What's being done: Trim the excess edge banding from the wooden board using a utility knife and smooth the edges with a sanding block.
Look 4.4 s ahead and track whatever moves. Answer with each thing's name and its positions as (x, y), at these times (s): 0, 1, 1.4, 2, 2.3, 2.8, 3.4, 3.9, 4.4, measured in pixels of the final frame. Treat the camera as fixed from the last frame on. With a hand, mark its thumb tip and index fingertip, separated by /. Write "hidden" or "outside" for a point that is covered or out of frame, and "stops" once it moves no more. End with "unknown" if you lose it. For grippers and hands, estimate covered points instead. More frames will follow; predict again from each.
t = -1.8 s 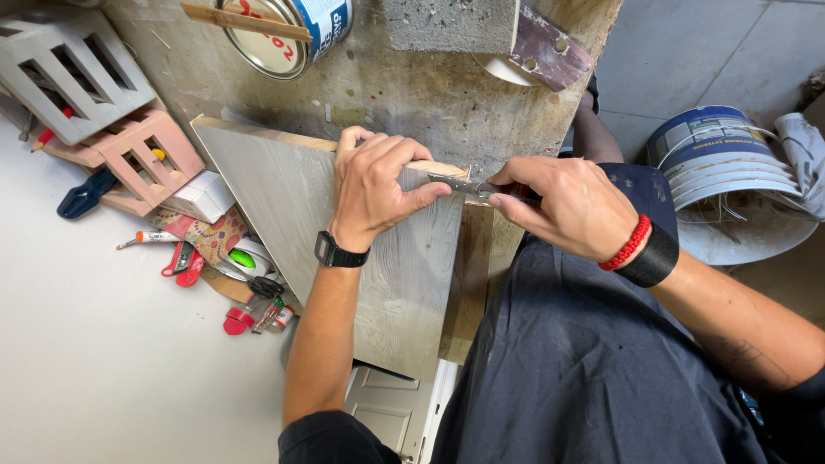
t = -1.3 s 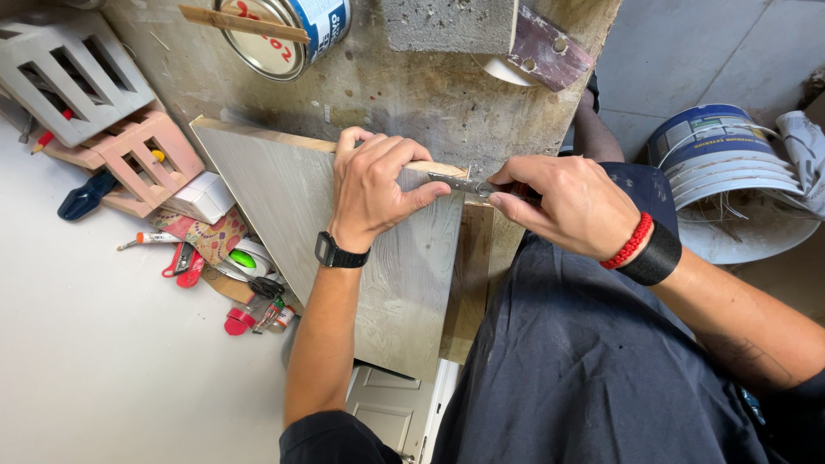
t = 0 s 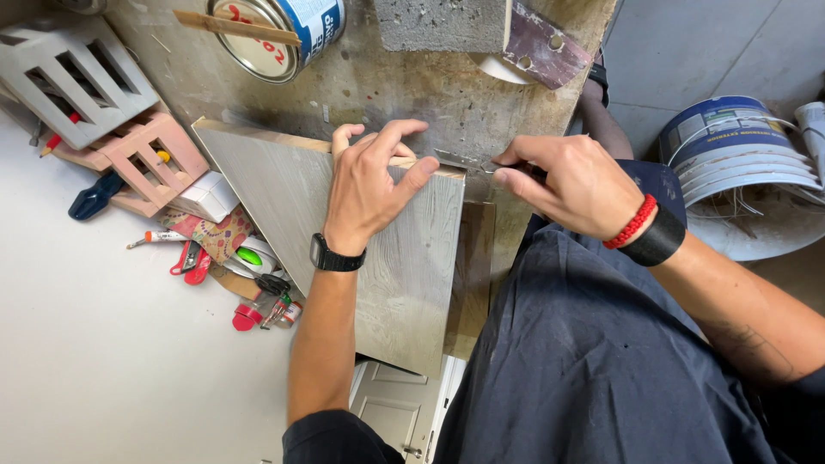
utility knife: (522, 170) (512, 187) (511, 184) (517, 173) (540, 164) (520, 193) (499, 187) (493, 184) (487, 182)
left hand: (440, 162)/(425, 132) (447, 186)/(424, 136) (448, 177)/(424, 133) (448, 172)/(421, 130) (435, 165)/(422, 126) (453, 202)/(447, 124) (445, 193)/(443, 147) (443, 192)/(441, 151) (443, 191)/(438, 156)
right hand: (502, 172)/(503, 170) (492, 188)/(496, 190) (492, 186)/(497, 186) (494, 174)/(501, 174) (518, 156)/(511, 166) (502, 162)/(485, 160) (465, 191)/(494, 189) (459, 188)/(494, 190) (460, 187)/(495, 196)

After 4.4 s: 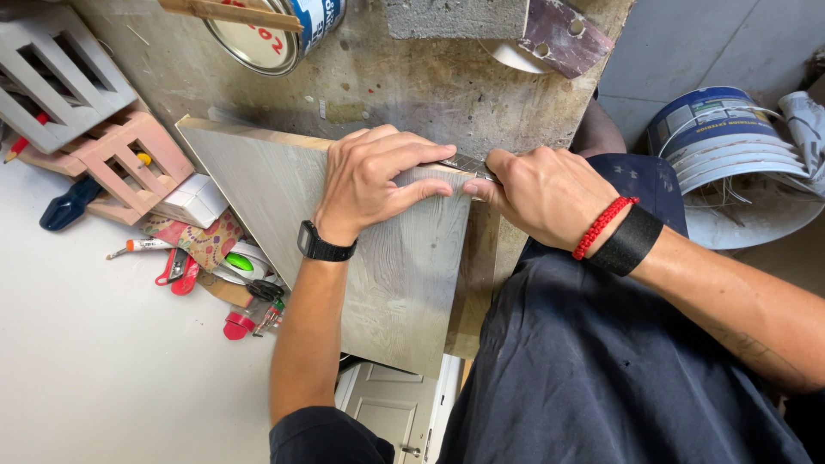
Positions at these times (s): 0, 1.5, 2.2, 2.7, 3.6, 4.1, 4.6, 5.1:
grey wood-grain board: (366, 255) (399, 274) (423, 286) (410, 277) (404, 267) (408, 269) stops
utility knife: (500, 177) (565, 187) (573, 201) (540, 190) (540, 182) (545, 176) (550, 182) (544, 172)
left hand: (455, 188)/(449, 150) (476, 173)/(471, 175) (493, 207)/(465, 145) (470, 191)/(447, 162) (466, 180)/(446, 165) (465, 171)/(445, 165) (466, 175)/(450, 154) (461, 162)/(451, 154)
right hand: (472, 183)/(508, 192) (560, 200)/(570, 195) (568, 213)/(548, 182) (522, 196)/(501, 179) (519, 188)/(502, 182) (520, 178)/(504, 171) (528, 184)/(506, 175) (523, 174)/(504, 169)

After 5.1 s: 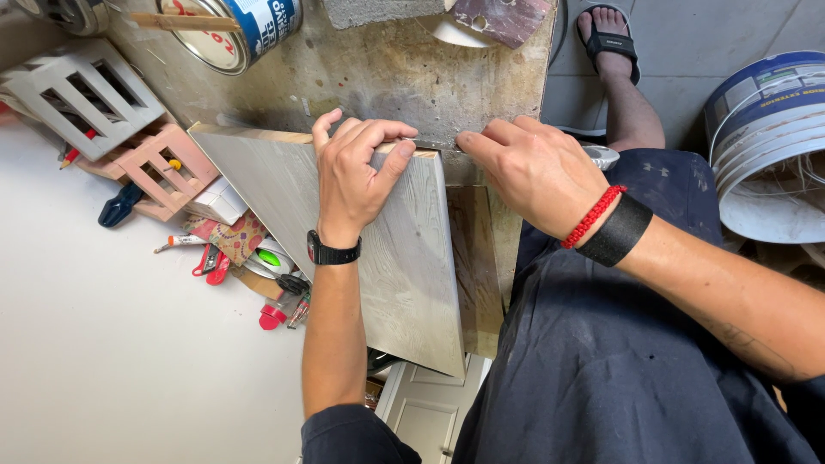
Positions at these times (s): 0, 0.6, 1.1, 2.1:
grey wood-grain board: (374, 246) (373, 248) (377, 250) (372, 286)
utility knife: (511, 151) (507, 157) (506, 155) (605, 171)
left hand: (415, 143)/(414, 137) (413, 148)/(413, 137) (412, 148)/(399, 107) (403, 129)/(413, 102)
right hand: (488, 154)/(471, 150) (484, 160)/(468, 155) (482, 158)/(462, 151) (601, 178)/(580, 154)

